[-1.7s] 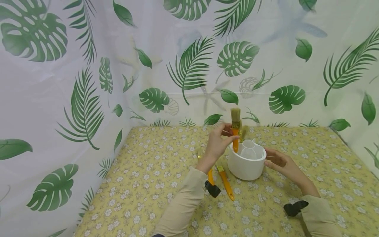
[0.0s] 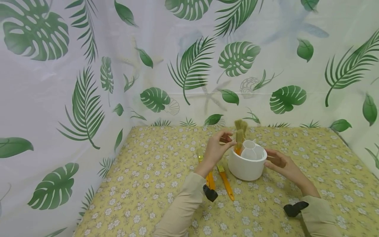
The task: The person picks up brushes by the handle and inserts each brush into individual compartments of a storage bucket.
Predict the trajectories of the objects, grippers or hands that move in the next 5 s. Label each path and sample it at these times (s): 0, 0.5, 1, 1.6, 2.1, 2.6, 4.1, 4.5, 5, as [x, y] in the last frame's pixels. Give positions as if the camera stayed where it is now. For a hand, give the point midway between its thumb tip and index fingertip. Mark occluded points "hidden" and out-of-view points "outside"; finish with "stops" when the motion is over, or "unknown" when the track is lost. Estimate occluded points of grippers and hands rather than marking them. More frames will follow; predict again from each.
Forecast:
paintbrush with orange handle: [201, 160] [201, 160] [201, 160] [201, 160] [201, 160] [201, 160] [201, 160] [201, 160] [206, 167]
left hand: [237, 137] [230, 140] [227, 142] [222, 144] [220, 147] [216, 150] [211, 156] [211, 158] [210, 160]

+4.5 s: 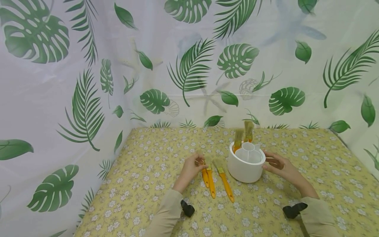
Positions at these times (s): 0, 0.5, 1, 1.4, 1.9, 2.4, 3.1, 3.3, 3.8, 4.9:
paintbrush with orange handle: [204, 171] [204, 168] [203, 167] [203, 168] [202, 167] [201, 167] [201, 165] [201, 165] [202, 163] [205, 160]

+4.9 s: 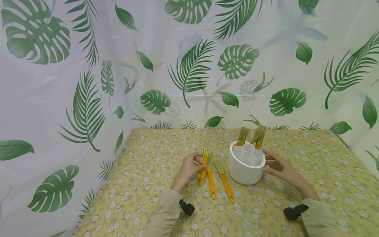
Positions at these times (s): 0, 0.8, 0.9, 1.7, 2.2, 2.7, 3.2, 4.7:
paintbrush with orange handle: [205, 161] [209, 153] [210, 152] [215, 145] [218, 142] [219, 139] [221, 137] [226, 128]
left hand: [210, 157] [213, 152] [214, 151] [218, 145] [221, 143] [223, 140] [224, 138] [229, 130]

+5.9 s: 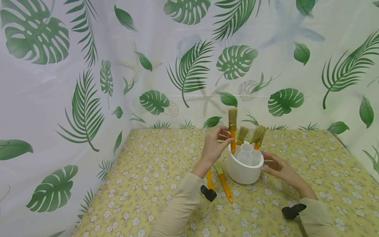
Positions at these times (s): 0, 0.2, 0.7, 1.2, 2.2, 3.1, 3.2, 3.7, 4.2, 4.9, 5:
paintbrush with orange handle: [233, 131] [233, 132] [234, 135] [235, 137] [234, 145] stops
left hand: [234, 133] [235, 134] [236, 136] [236, 138] [235, 140] [227, 144] [226, 145] [223, 148] [220, 150] [219, 154] [218, 155]

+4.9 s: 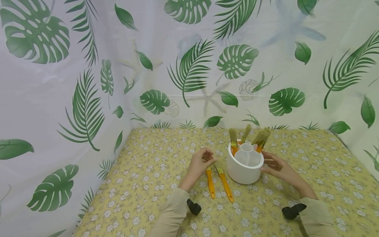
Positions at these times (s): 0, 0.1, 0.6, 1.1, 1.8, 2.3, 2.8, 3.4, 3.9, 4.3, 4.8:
left hand: [219, 154] [219, 155] [217, 156] [216, 157] [216, 161] [216, 165] [215, 168] [213, 169] [210, 168] [209, 168] [212, 167]

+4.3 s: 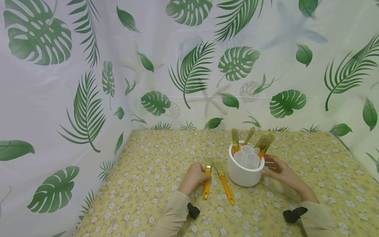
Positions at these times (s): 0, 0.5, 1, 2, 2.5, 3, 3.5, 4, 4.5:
paintbrush with orange handle: [208, 176] [207, 176] [206, 172] [209, 164] [211, 162] [213, 160] [214, 156] [216, 154] [217, 152]
left hand: [210, 170] [213, 169] [213, 165] [215, 158] [217, 157] [219, 155] [220, 153] [222, 151] [223, 149]

